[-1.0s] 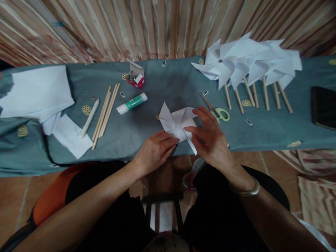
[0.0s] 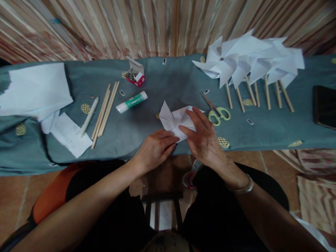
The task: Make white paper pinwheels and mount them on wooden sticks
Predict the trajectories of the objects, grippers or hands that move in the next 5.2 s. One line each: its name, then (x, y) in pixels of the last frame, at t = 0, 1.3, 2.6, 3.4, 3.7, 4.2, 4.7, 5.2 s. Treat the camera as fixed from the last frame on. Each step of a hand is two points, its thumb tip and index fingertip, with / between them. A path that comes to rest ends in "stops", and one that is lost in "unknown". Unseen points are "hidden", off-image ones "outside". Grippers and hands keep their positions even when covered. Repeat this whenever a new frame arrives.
white paper pinwheel: (177, 125) (176, 122) (178, 120) (176, 121) (175, 122) (175, 124) (175, 127) (168, 127)
left hand: (176, 145)/(180, 142) (176, 145)/(182, 139) (177, 143)/(183, 136) (176, 145)/(184, 137) (171, 137)/(172, 126) (155, 121)/(155, 117) (167, 125)/(173, 125) (174, 134)/(170, 123)
right hand: (190, 136)/(177, 129) (186, 135)/(173, 129) (186, 134)/(176, 128) (181, 142)/(177, 131) (181, 136)/(176, 130) (184, 132)/(176, 129) (186, 136)/(176, 132) (167, 154)/(170, 129)

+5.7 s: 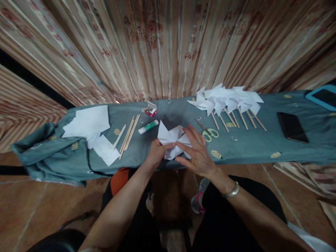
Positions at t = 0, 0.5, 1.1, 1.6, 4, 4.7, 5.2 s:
white paper pinwheel: (174, 142) (174, 142) (167, 133) (138, 120) (127, 119) (145, 122) (153, 124)
left hand: (178, 144)/(175, 140) (177, 144)/(174, 140) (167, 134)/(163, 131) (140, 120)/(135, 117) (128, 121)/(125, 116) (147, 125)/(142, 117) (156, 126)/(151, 122)
right hand: (175, 158)/(174, 144) (176, 156)/(174, 145) (184, 121)/(180, 118) (161, 124)/(156, 123) unknown

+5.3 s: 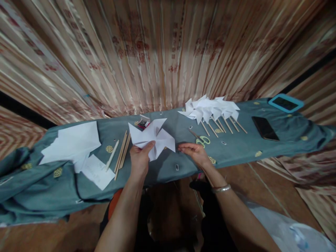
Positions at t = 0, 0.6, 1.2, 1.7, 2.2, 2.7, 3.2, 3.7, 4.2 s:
white paper pinwheel: (154, 139) (155, 143) (165, 145) (165, 144) (168, 147) stops
left hand: (156, 141)/(151, 138) (158, 144)/(154, 142) (167, 147)/(164, 144) (168, 147)/(166, 144) (171, 150)/(168, 145) (171, 150)/(169, 146) stops
right hand: (179, 150)/(179, 146) (183, 147)/(183, 144) (174, 154)/(175, 150) (174, 153)/(171, 153) (172, 151)/(172, 152) stops

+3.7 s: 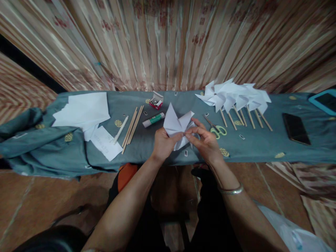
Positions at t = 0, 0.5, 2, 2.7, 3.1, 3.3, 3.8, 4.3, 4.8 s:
left hand: (184, 134)/(182, 130) (186, 135)/(182, 130) (187, 136)/(183, 133) (189, 136)/(183, 132) (188, 135)/(181, 134) (187, 135)/(181, 133) (187, 136)/(180, 135) stops

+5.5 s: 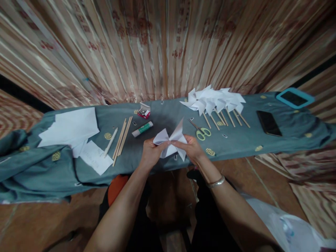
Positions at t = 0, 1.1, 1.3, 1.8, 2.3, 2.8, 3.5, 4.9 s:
white paper pinwheel: (171, 141) (173, 139) (172, 139) (172, 140) (171, 140) (170, 140) (170, 140) (153, 132)
small metal thumbtack: hidden (173, 140) (173, 141) (172, 141) (172, 142) (170, 142) (171, 142) (153, 133)
left hand: (172, 142)/(168, 144) (174, 141)/(170, 138) (174, 142)/(170, 139) (174, 142)/(170, 140) (174, 143)/(170, 140) (173, 143)/(169, 141) (172, 144)/(168, 141) (158, 134)/(153, 131)
right hand: (171, 142)/(172, 140) (174, 140)/(174, 139) (174, 140)/(174, 140) (174, 141)/(174, 141) (173, 142)/(173, 142) (172, 142)/(173, 143) (171, 143)/(173, 144) (175, 121)/(171, 126)

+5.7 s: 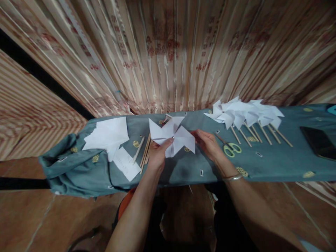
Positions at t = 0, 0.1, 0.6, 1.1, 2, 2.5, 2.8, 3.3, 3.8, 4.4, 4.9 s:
white paper pinwheel: (173, 137) (174, 140) (181, 145) (184, 146) (192, 144) (200, 143) (202, 144) (201, 144) (207, 147) (205, 171) (203, 170)
wooden stick: (149, 151) (149, 151) (149, 151) (149, 151) (149, 151) (152, 142) (153, 143) (153, 144) (165, 144) (194, 145) (204, 151)
small metal thumbtack: (173, 137) (175, 140) (182, 146) (185, 148) (193, 145) (201, 145) (204, 145) (203, 146) (208, 148) (208, 172) hidden
left hand: (176, 139)/(171, 135) (177, 141)/(172, 136) (183, 147)/(179, 145) (187, 149)/(183, 147) (160, 138)/(163, 139) (152, 144)/(154, 139) (151, 143)/(154, 139) (151, 144)/(152, 138) (165, 146)/(164, 143) (198, 145)/(197, 143) (209, 154)/(205, 153)
right hand: (196, 131)/(191, 135) (196, 132)/(188, 138) (186, 148)/(184, 146) (187, 149)/(187, 148) (196, 146)/(196, 145) (204, 146)/(203, 144) (206, 147)/(206, 145) (206, 147)/(205, 144) (210, 150)/(209, 148) (211, 173)/(211, 172) (209, 173)/(208, 175)

